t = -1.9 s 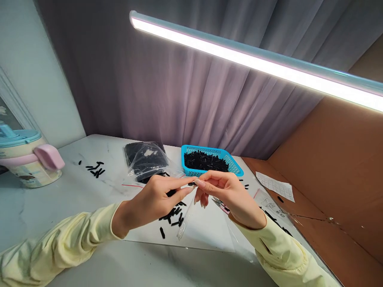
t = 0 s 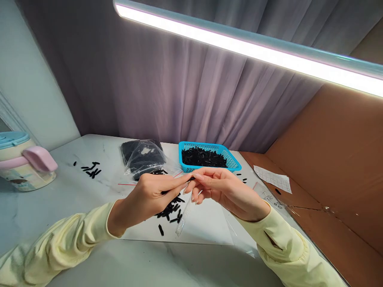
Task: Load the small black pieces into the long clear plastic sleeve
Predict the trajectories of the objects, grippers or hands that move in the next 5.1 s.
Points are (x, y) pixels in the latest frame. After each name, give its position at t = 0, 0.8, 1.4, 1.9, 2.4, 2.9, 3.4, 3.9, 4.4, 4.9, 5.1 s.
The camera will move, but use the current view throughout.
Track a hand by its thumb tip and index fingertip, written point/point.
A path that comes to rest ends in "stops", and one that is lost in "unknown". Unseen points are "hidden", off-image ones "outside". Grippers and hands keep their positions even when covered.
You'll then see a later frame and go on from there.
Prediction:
handful of small black pieces: (164, 192) (169, 185) (174, 193) (170, 191) (167, 193) stops
small black piece: hidden hidden (176, 191) (189, 183) stops
left hand: (185, 185)/(198, 176) (184, 184)/(186, 158) (180, 196)/(188, 162) (189, 190)/(197, 178) (188, 189)/(200, 178) (187, 189)/(198, 179) (186, 190)/(196, 188) (185, 191)/(197, 183) (184, 188)/(196, 182) (183, 188)/(197, 178) (184, 188)/(196, 177)
right hand: (195, 173)/(189, 183) (203, 152)/(204, 150) (178, 191)/(173, 193) (194, 183)/(192, 184) (196, 185)/(193, 184) (196, 181)/(196, 191) (192, 180)/(196, 199) (193, 180)/(193, 195) (194, 183)/(196, 194) (192, 183)/(184, 193) (194, 186)/(186, 193)

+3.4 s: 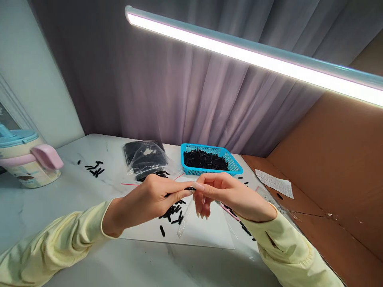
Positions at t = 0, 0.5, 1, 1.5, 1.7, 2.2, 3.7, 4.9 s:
handful of small black pieces: (167, 195) (166, 195) (166, 193) (166, 192) (166, 193) (166, 195) (167, 206) (172, 195)
small black piece: hidden hidden hidden hidden hidden hidden (173, 200) (188, 189)
left hand: (187, 192)/(197, 190) (186, 193)/(199, 185) (186, 190)/(198, 184) (185, 190)/(198, 180) (185, 189)/(198, 179) (186, 194)/(199, 183) (184, 180)/(171, 204) (186, 187)/(190, 191)
right hand: (194, 182)/(197, 201) (195, 182)/(195, 197) (196, 185)/(197, 196) (194, 184)/(186, 195) (195, 188)/(187, 194) (197, 190)/(188, 196) (177, 200)/(174, 203) (191, 181)/(190, 193)

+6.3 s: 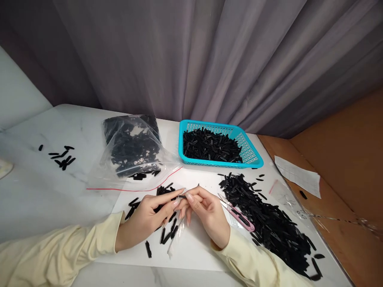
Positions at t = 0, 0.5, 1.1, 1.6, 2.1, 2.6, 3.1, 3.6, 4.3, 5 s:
handful of small black pieces: (158, 209) (158, 212) (161, 218) (160, 219) (159, 207) (158, 209) (158, 208) (158, 209) (157, 208) (160, 210)
small black piece: hidden hidden (176, 208) (179, 207) (181, 203) (183, 202) (182, 200) (182, 200) hidden hidden
left hand: (176, 200)/(183, 189) (180, 212)/(179, 179) (175, 196)/(186, 185) (178, 200)/(183, 187) (181, 204)/(184, 187) (179, 205)/(186, 195) (177, 205)/(186, 195) (175, 204)/(184, 196) (168, 185)/(180, 181) (171, 187)/(182, 187)
right hand: (187, 193)/(185, 201) (196, 188)/(184, 178) (178, 210)/(176, 209) (184, 203)/(177, 202) (183, 206)/(178, 196) (188, 196)/(190, 198) (188, 195)/(187, 200) (187, 195)/(176, 212) (202, 155)/(201, 144) (168, 205)/(168, 209)

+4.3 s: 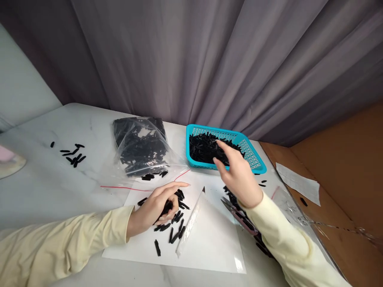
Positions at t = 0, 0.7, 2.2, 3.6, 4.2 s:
handful of small black pieces: (167, 207) (170, 209) (170, 214) stops
small black piece: hidden (176, 205) (185, 204) stops
left hand: (179, 186)/(188, 183) (182, 188)/(191, 188) (188, 196)/(193, 192) (186, 195)/(189, 186) (186, 196)/(190, 188)
right hand: (212, 159)/(211, 148) (179, 205)/(179, 208) (187, 205)/(187, 206) (193, 196)/(190, 205) (191, 199)/(191, 203)

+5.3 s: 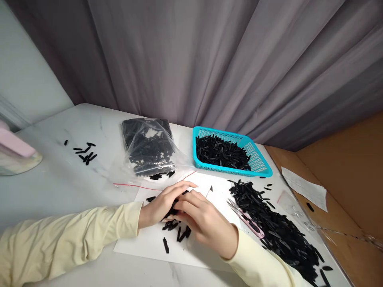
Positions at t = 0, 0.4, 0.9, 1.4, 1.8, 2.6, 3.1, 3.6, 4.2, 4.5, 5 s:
small black piece: hidden (181, 209) (195, 205) (200, 199) (199, 200) (198, 201) (198, 202) (199, 201) (221, 158) hidden hidden
left hand: (186, 186)/(197, 190) (192, 188)/(192, 200) (196, 192)/(197, 200) (194, 204)/(199, 196) (194, 204)/(201, 195) (194, 207)/(200, 207) (193, 203)/(197, 201) (193, 202)/(198, 200) (190, 188)/(195, 190) (187, 187)/(194, 188) (192, 191)/(197, 192)
right hand: (178, 212)/(174, 215) (184, 208)/(180, 214) (198, 209)/(197, 206) (207, 200)/(206, 202) (206, 200)/(202, 200) (204, 204)/(198, 198) (204, 203)/(201, 198) (205, 200)/(201, 198) (224, 162)/(226, 158) (186, 196)/(183, 197) (195, 198)/(195, 207)

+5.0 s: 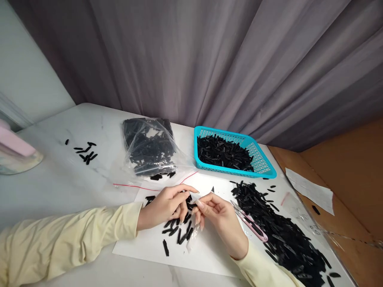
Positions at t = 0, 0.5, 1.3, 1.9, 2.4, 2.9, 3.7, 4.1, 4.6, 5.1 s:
handful of small black pieces: (177, 210) (179, 212) (177, 204) (174, 207) (173, 206) (172, 206) (177, 211) (177, 201) (177, 211) (179, 208)
small black piece: (193, 205) (194, 205) (196, 203) (196, 202) (194, 206) (221, 153) hidden hidden hidden hidden
small black piece: hidden hidden hidden hidden hidden hidden (190, 206) (193, 205) (193, 206) (198, 212)
left hand: (192, 192)/(198, 193) (196, 198)/(198, 192) (196, 198)/(199, 193) (189, 188)/(197, 190) (187, 185)/(195, 189) (184, 182)/(195, 189) (194, 192)/(198, 192) (197, 196)/(198, 191) (198, 194)/(197, 189) (199, 206)/(203, 196)
right hand: (195, 200)/(196, 209) (198, 204)/(196, 203) (200, 202)/(200, 205) (202, 199)/(199, 203) (197, 208)/(198, 202) (224, 158)/(225, 154) (192, 204)/(190, 211) (200, 202)/(195, 207) (196, 213)/(190, 198) (193, 216)/(206, 216)

